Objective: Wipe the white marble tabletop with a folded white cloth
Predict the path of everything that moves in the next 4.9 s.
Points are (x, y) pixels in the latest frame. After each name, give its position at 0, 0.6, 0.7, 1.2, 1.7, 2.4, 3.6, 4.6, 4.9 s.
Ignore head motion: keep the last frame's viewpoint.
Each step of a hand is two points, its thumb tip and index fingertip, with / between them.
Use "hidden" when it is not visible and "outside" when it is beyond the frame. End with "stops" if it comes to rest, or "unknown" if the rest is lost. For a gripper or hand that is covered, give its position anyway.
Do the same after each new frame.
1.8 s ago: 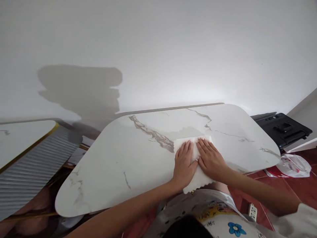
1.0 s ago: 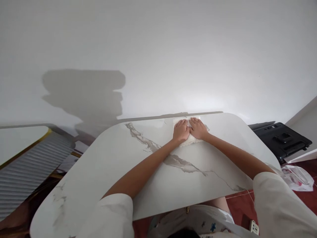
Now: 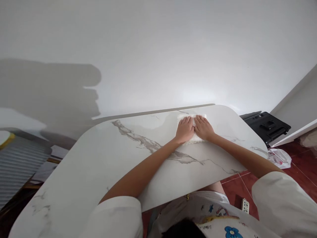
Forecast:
folded white cloth: (193, 130) (202, 163) (209, 165) (199, 129) (197, 114) (218, 154) (204, 113) (240, 154) (246, 137)
left hand: (192, 125)/(193, 118) (200, 158)/(201, 141) (206, 163)/(205, 143) (196, 123)/(196, 118) (198, 109)/(198, 106) (218, 150)/(214, 137) (204, 109)/(205, 108) (242, 151)/(235, 136) (249, 137)/(242, 127)
right hand: (195, 125)/(194, 118) (206, 156)/(201, 142) (212, 159)/(205, 144) (200, 125)/(196, 118) (199, 110)/(197, 105) (221, 150)/(215, 137) (206, 109)/(204, 104) (243, 147)/(237, 135) (248, 137)/(242, 127)

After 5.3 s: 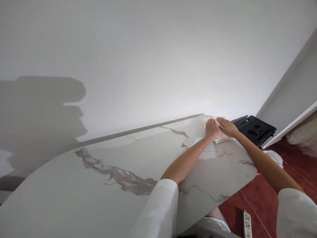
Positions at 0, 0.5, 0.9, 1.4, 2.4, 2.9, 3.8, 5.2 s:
folded white cloth: (217, 129) (196, 125) (170, 132) (170, 130) (181, 164) (175, 150) (169, 128) (189, 141)
left hand: (219, 126)/(214, 120) (195, 121)/(194, 118) (169, 127)/(170, 124) (168, 127)/(167, 123) (174, 163)/(171, 153) (171, 146)/(167, 141) (168, 125)/(166, 122) (187, 137)/(183, 133)
right hand: (220, 125)/(216, 119) (196, 121)/(195, 116) (172, 128)/(170, 122) (172, 127)/(169, 124) (183, 161)/(176, 151) (177, 146)/(171, 140) (171, 126)/(168, 122) (191, 138)/(185, 133)

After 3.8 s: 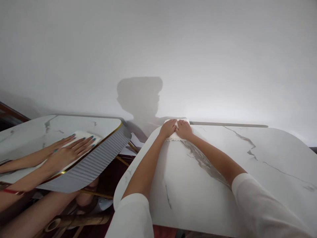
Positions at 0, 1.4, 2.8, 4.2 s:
folded white cloth: (176, 129) (182, 160) (189, 148) (198, 157)
left hand: (175, 124)/(177, 120) (180, 153)/(181, 143) (187, 142)/(190, 134) (197, 149)/(197, 141)
right hand: (176, 127)/(178, 121) (183, 157)/(181, 145) (188, 146)/(191, 136) (199, 155)/(198, 143)

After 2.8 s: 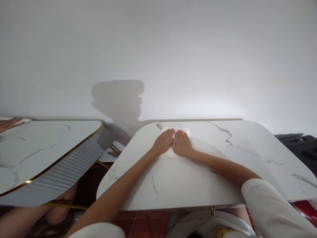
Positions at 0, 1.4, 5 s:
folded white cloth: (174, 143) (182, 150) (176, 132)
left hand: (172, 137)/(175, 131) (181, 143)/(182, 136) (174, 123)/(174, 121)
right hand: (173, 141)/(176, 132) (183, 148)/(182, 138) (179, 128)/(179, 124)

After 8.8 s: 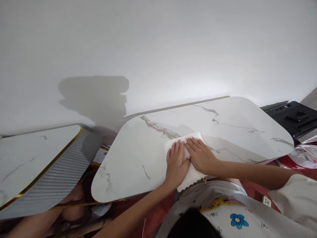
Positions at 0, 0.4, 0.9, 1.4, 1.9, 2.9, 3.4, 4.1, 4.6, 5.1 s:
folded white cloth: (186, 161) (208, 145) (184, 116) (192, 108) (203, 121) (221, 123) (203, 107) (226, 118) (251, 149) (238, 117)
left hand: (184, 157)/(184, 140) (205, 140)/(202, 129) (182, 113)/(184, 109) (191, 104)/(192, 102) (201, 118)/(200, 111) (220, 119)/(219, 111) (203, 103)/(204, 100) (229, 113)/(226, 107) (255, 147)/(243, 130) (238, 109)/(239, 108)
right hand: (191, 155)/(183, 143) (210, 140)/(203, 130) (185, 113)/(183, 109) (194, 104)/(190, 100) (203, 119)/(201, 112) (223, 119)/(217, 113) (204, 103)/(202, 99) (229, 114)/(225, 108) (255, 144)/(246, 132) (245, 113)/(237, 107)

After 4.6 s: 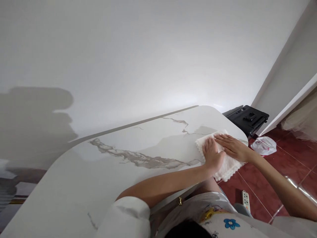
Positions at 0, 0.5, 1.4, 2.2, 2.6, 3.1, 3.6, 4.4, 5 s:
folded white cloth: (219, 155) (207, 125) (209, 114) (228, 145) (189, 169) (68, 235) (45, 195) (98, 144) (71, 179)
left hand: (222, 152)/(212, 138) (205, 118)/(207, 117) (208, 110)/(207, 107) (228, 141)/(223, 131) (186, 166)/(184, 149) (59, 224)/(72, 201) (31, 188)/(47, 173) (89, 141)/(95, 133) (60, 176)/(74, 161)
right hand: (222, 149)/(213, 140) (212, 121)/(205, 116) (209, 111)/(205, 107) (229, 140)/(221, 132) (190, 162)/(182, 150) (65, 231)/(63, 208) (37, 187)/(43, 174) (93, 141)/(96, 134) (59, 181)/(71, 162)

